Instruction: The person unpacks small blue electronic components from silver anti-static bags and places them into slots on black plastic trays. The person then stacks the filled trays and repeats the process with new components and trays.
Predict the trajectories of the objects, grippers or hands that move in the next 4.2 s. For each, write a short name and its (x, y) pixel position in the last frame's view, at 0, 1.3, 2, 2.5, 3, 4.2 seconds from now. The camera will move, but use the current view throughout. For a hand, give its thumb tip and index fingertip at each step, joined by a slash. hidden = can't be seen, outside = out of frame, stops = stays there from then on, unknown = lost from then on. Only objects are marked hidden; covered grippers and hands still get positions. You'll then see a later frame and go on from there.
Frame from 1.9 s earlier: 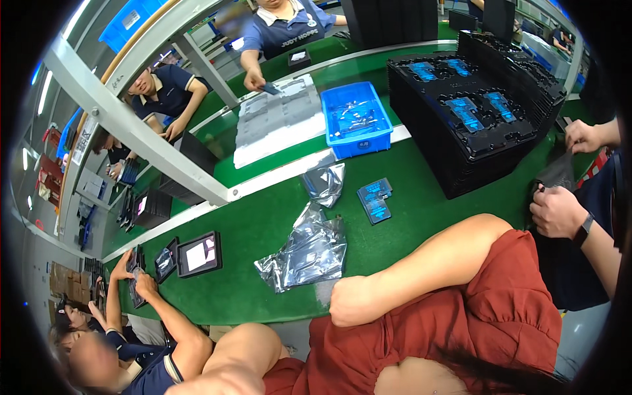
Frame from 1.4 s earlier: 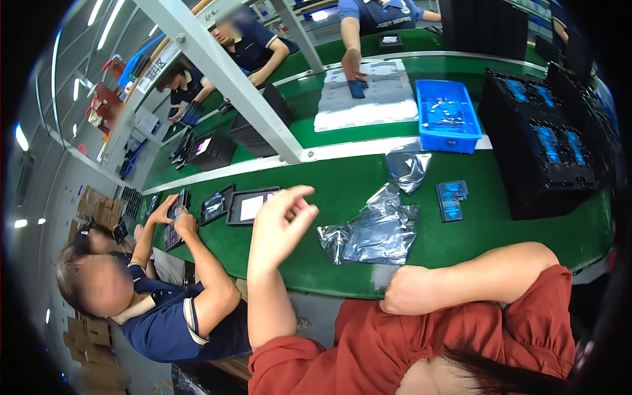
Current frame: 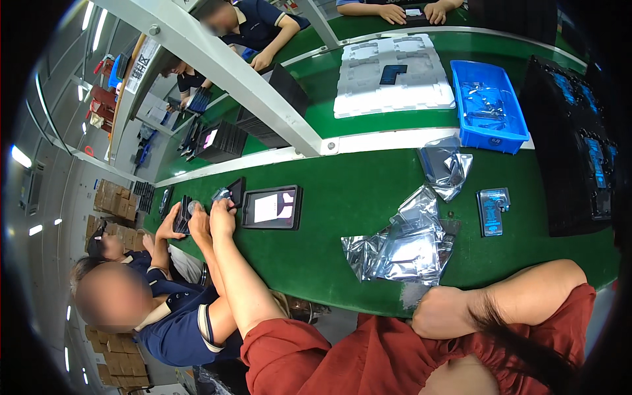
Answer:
silver anti-static bag: (223, 197) (260, 202) (252, 203) (258, 204) (267, 203) (490, 207)
small black tray: (232, 195) (270, 207) (265, 206) (272, 207) (275, 212) (275, 212)
left hand: (234, 211)/(229, 205) (274, 230)/(277, 220) (269, 239)/(271, 220) (274, 236)/(280, 214) (270, 200)/(250, 193) (453, 230)/(463, 221)
right hand: (428, 328)/(432, 321) (422, 329)/(425, 321) (421, 330)/(423, 322) (424, 328)/(426, 320) (424, 327)/(428, 322) (491, 173)/(432, 177)

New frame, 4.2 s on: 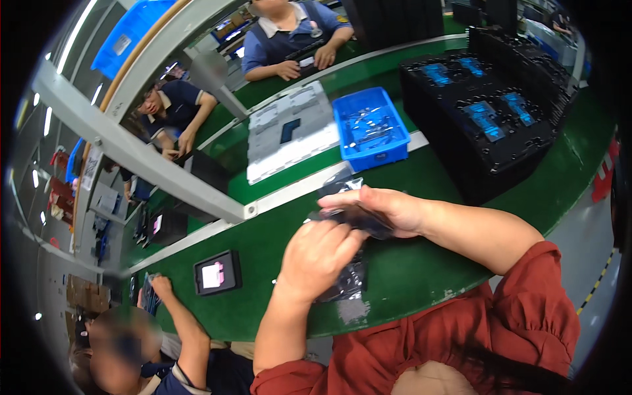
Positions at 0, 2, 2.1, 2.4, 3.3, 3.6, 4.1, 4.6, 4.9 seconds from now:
silver anti-static bag: (354, 219) (348, 294) (348, 295) (329, 275) (329, 236) (334, 242) (339, 234) (355, 233) (351, 233)
blue L-shaped component: hidden (350, 296) (350, 297) (325, 276) (328, 239) (332, 243) (335, 231) (358, 228) (362, 228)
left hand: (351, 248)/(356, 237) (353, 256)/(355, 265) (352, 257)/(356, 267) (320, 226)/(326, 237) (315, 219)/(311, 218) (317, 221)/(314, 221) (343, 231)/(325, 211) (360, 255)/(338, 208) (358, 256)/(335, 208)
right hand: (356, 191)/(321, 212) (363, 260)/(376, 250) (363, 261)/(377, 251) (368, 290)/(376, 281) (348, 227)/(340, 221) (349, 231)/(342, 223) (346, 230)/(346, 220) (345, 205)/(344, 215) (352, 223)/(354, 220)

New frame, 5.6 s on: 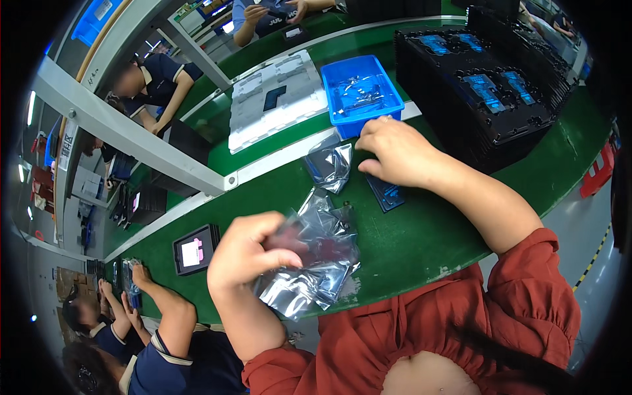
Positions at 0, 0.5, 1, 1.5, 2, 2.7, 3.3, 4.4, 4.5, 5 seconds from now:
silver anti-static bag: (316, 242) (326, 229) (301, 252) (294, 237) (307, 253) outside hidden hidden hidden hidden
pile of silver anti-static bags: (301, 286) (301, 286) (338, 285) (324, 278) (332, 302) outside hidden hidden hidden hidden
crumpled silver anti-static bag: (328, 166) (328, 166) (328, 166) (320, 193) (326, 272) outside hidden hidden hidden hidden
black slotted plastic tray: (518, 39) (518, 39) (518, 39) (518, 39) (518, 39) (518, 39) (518, 39) (533, 16) (525, 16) (484, 67)
left hand: (301, 270)/(295, 238) (323, 263)/(312, 231) (310, 255)/(304, 243) (307, 263)/(284, 234) (318, 269)/(313, 266) outside (184, 385)/(179, 380) (394, 206)/(373, 154) (390, 206)/(372, 155) (399, 211)/(382, 159)
right hand: (367, 168)/(364, 150) (344, 202)/(325, 183) (331, 254)/(319, 256) (335, 179)/(327, 160) (316, 253)/(285, 232) (349, 292)/(335, 289) (386, 288)/(378, 276) (556, 36)/(556, 28) (534, 47)/(534, 36) (478, 122)/(475, 98)

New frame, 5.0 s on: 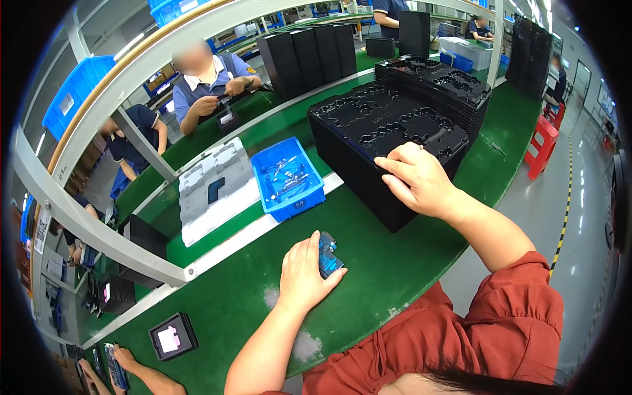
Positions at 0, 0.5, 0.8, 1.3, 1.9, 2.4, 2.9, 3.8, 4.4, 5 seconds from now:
blue L-shaped component: (215, 190) (215, 190) (215, 190) (215, 190) (215, 204) (217, 201) (216, 206) (322, 258) (325, 267) (397, 140)
blue L-shaped component: hidden (199, 197) (199, 197) (213, 187) (216, 199) (217, 198) (216, 202) (325, 250) (324, 264) (399, 137)
left hand: (340, 272)/(314, 233) (290, 240)/(278, 223) (294, 240)/(278, 223) (217, 211)/(206, 187) (223, 207)/(211, 184) (222, 210)/(204, 198) (221, 228)/(217, 192) (328, 283)/(301, 232) (282, 256)/(273, 238) (280, 256)/(273, 240)
right hand: (387, 179)/(380, 159) (343, 270)/(305, 243) (339, 275)/(306, 247) (344, 287)/(306, 252) (341, 283)/(312, 258) (341, 282)/(319, 264) (340, 278)/(325, 263) (339, 270)/(306, 233) (341, 274)/(298, 247) (420, 155)/(365, 113)

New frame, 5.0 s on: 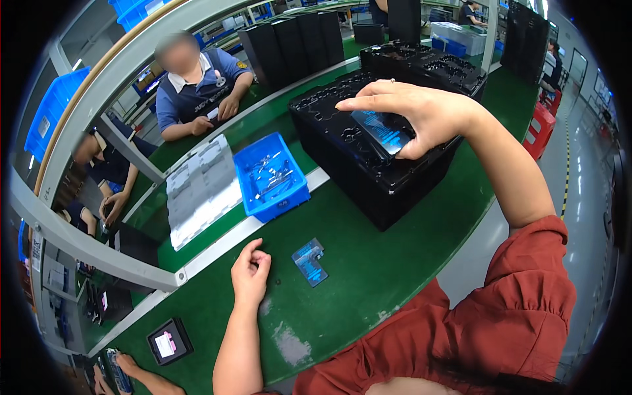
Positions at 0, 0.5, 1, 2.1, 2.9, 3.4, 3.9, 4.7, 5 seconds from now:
blue L-shaped component: (381, 134) (413, 112) (366, 82) (363, 86) stops
blue L-shaped component: (381, 131) (413, 108) (366, 78) (324, 104) stops
black slotted plastic tray: (425, 62) (425, 62) (425, 62) (425, 62) (425, 62) (422, 59) (418, 23) (373, 111) (372, 111)
right hand: (408, 150)/(344, 106) (440, 134)/(389, 98) (389, 96)/(346, 74) (363, 85)/(352, 67) (399, 133)/(375, 104) (455, 92)/(455, 83) (457, 45)/(455, 35) (370, 172)/(362, 151) (371, 173)/(361, 152)

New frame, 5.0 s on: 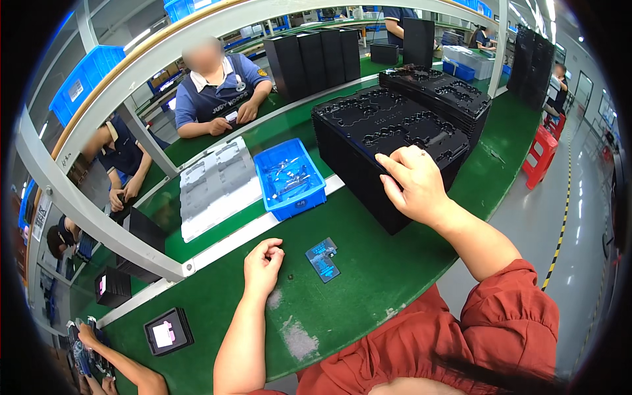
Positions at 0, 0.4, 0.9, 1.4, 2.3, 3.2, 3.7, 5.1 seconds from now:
blue L-shaped component: (395, 148) (395, 148) (395, 148) (395, 148) (395, 148) (395, 148) (395, 148) (363, 149)
blue L-shaped component: (427, 131) (427, 131) (427, 131) (427, 131) (427, 131) (427, 131) (427, 131) (408, 138)
black slotted plastic tray: (392, 123) (400, 116) (417, 118) (448, 70) (456, 85) (429, 86) (437, 92) (453, 88)
stack of empty black trays: (441, 103) (441, 103) (441, 103) (441, 103) (441, 103) (427, 114) (436, 117) (453, 116)
left hand: (280, 252)/(279, 243) (279, 251)/(278, 242) (276, 252)/(275, 242) (275, 252)/(274, 243) (269, 250)/(265, 241) (351, 181)/(355, 172) (358, 179)/(353, 171) (336, 170)/(348, 165)
right hand: (388, 178)/(381, 158) (391, 163)/(388, 145) (394, 160)/(391, 146) (448, 103)/(443, 89) (464, 130)/(464, 119) (473, 88)/(480, 92) (480, 97)/(476, 101) (438, 145)/(419, 150)

